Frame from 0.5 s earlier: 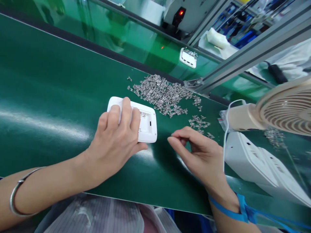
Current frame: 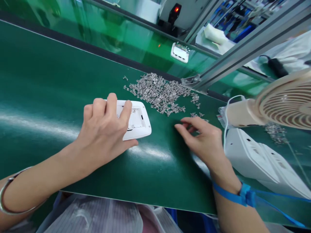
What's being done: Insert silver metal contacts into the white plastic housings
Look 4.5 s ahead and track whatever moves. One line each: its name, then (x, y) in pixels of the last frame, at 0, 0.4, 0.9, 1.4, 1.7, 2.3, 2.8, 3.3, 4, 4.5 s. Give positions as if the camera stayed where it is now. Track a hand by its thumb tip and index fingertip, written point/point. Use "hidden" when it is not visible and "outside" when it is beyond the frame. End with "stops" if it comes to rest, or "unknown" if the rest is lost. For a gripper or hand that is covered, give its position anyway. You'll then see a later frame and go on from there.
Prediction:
white plastic housing: (125, 120) (128, 118) (140, 136) (143, 137) (142, 137) (156, 167) (159, 169) (151, 147) (145, 146) (144, 146)
small silver metal contact: hidden hidden (189, 120) (181, 122) (181, 121) (184, 120) (182, 120) (168, 130) (163, 135) (161, 137)
left hand: (130, 135)/(127, 104) (131, 134)/(131, 106) (141, 149)/(144, 127) (141, 157)/(148, 131) (140, 156)/(145, 130) (153, 186)/(156, 155) (162, 195)/(166, 178) (154, 169)/(158, 153) (153, 166)/(153, 152) (151, 168)/(157, 150)
right hand: (178, 124)/(178, 124) (186, 123)/(186, 117) (193, 119)/(188, 118) (184, 122)/(182, 123) (182, 123)/(181, 124) (187, 122)/(182, 118) (184, 120)/(182, 121) (171, 134)/(171, 136) (168, 138)/(166, 139) (167, 138)/(164, 140)

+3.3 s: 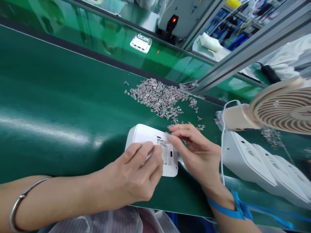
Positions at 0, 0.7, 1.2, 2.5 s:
white plastic housing: (152, 151) (146, 149) stops
small silver metal contact: (168, 134) (164, 139) (161, 141) (160, 142)
right hand: (171, 137)/(171, 140) (169, 141)/(166, 142) (167, 142)/(165, 144) (168, 142)/(165, 146)

